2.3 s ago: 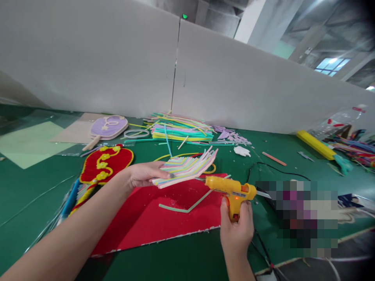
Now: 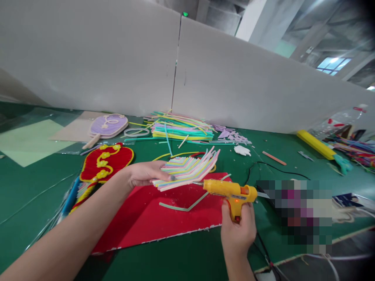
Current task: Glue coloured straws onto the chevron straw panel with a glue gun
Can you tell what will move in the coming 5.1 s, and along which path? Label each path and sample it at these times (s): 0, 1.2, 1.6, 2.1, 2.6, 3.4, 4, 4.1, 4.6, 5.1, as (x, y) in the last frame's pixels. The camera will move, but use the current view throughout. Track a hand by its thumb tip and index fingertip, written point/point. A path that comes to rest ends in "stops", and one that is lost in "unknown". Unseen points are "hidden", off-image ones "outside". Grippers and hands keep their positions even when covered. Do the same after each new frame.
yellow hot glue gun: (233, 194) (239, 192) (240, 192) (241, 194) (239, 195) (238, 194) (237, 195) (237, 195) (238, 195) (241, 193)
left hand: (172, 181)/(184, 176) (169, 181)/(182, 175) (169, 182)/(183, 175) (166, 185)/(182, 176) (164, 187)/(184, 175) stops

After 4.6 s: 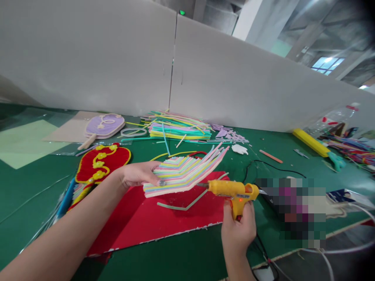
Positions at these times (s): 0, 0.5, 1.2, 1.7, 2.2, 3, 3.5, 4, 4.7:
striped chevron straw panel: (183, 173) (183, 172) (182, 178) (182, 178) (182, 184) (179, 188) stops
yellow hot glue gun: (236, 193) (238, 191) (251, 176) (240, 180) stops
bent pale green straw: (194, 201) (194, 201) (194, 201) (194, 201) (197, 215) (189, 205) stops
left hand: (161, 188)/(178, 178) (160, 186)/(177, 176) (164, 196)/(180, 181) (167, 194)/(176, 184) (168, 201)/(173, 191) (159, 211)/(162, 208) (157, 215)/(158, 209) (155, 213)/(155, 214) (156, 210)/(158, 209)
right hand: (225, 200)/(235, 196) (228, 199)/(237, 197) (237, 183)/(249, 181) (213, 196)/(208, 193) (206, 211)/(198, 212) (200, 202)/(191, 202) stops

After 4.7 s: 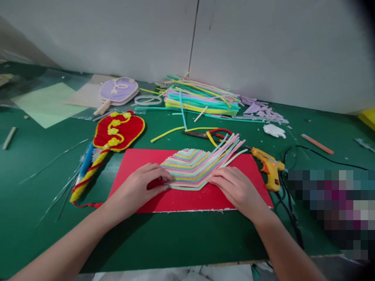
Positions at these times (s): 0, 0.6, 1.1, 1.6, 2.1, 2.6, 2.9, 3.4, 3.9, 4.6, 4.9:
left hand: (169, 184)/(170, 183) (172, 188)/(176, 184) (181, 186)/(182, 186) (191, 188)/(193, 186) (195, 186)/(195, 190) (196, 185)/(197, 188) (195, 185)/(196, 187) (178, 163)/(178, 164) (173, 157)/(172, 158) (174, 159)/(173, 160) (177, 172)/(177, 173)
right hand: (218, 182)/(208, 182) (216, 181)/(209, 183) (216, 180)/(209, 183) (215, 180)/(209, 183) (217, 177)/(212, 179) (219, 175)/(213, 177) (218, 176)/(213, 177) (221, 173)/(215, 174) stops

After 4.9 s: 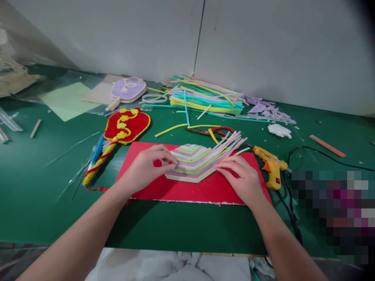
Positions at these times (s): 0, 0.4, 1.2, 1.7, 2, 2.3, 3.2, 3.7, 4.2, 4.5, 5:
left hand: (177, 164)/(177, 165) (181, 179)/(182, 180) (182, 178)/(183, 179) (181, 172)/(183, 174) (183, 175)/(184, 174) (185, 181)/(184, 176) (182, 172)/(183, 173) (170, 148)/(166, 153) (171, 149)/(169, 153) (173, 154)/(169, 154) (167, 147)/(163, 147)
right hand: (220, 168)/(216, 168) (219, 168)/(215, 168) (213, 172)/(208, 172) (213, 172)/(208, 172) (213, 172)/(209, 172) (213, 172)/(208, 172) (214, 170)/(210, 171) (222, 162)/(220, 163) (240, 151)/(234, 162) (246, 151)/(239, 160) (263, 149)/(252, 154)

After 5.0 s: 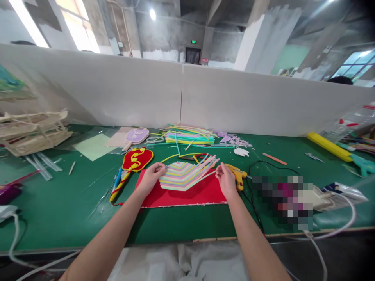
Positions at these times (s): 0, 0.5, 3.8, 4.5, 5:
striped chevron straw panel: (184, 174) (185, 170) (188, 161) (176, 136) (175, 137)
yellow hot glue gun: (238, 176) (238, 176) (236, 171) (241, 157) (220, 145)
bent pale green straw: (193, 184) (193, 179) (191, 170) (178, 145) (176, 143)
left hand: (168, 168)/(165, 170) (166, 166)/(163, 167) (176, 161)/(178, 157) (165, 138)/(170, 135) (166, 138)/(168, 135)
right hand: (222, 163)/(220, 168) (211, 169)/(209, 177) (233, 174)/(239, 180) (242, 163)/(241, 168) (218, 152)/(219, 154)

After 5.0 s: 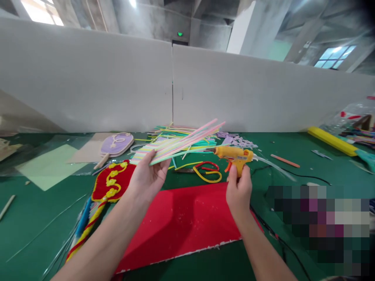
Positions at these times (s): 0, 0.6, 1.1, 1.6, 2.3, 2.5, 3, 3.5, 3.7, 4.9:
striped chevron straw panel: (168, 148) (163, 145) (178, 157) (172, 160) stops
yellow hot glue gun: (236, 157) (228, 163) (226, 162) (217, 165) (213, 167) stops
bent pale green straw: (171, 156) (171, 154) (185, 167) (180, 170) (177, 171) stops
left hand: (155, 151)/(157, 146) (157, 148)/(159, 141) (173, 162)/(173, 155) (172, 162)/(171, 155) (170, 164)/(169, 157) (170, 165)/(169, 157) (170, 164)/(169, 157) (170, 164)/(170, 157) (169, 165)/(169, 157) (169, 164)/(169, 160)
right hand: (232, 167)/(231, 168) (220, 172)/(225, 171) (215, 172)/(224, 172) (212, 175)/(217, 174) (211, 176)/(214, 176) stops

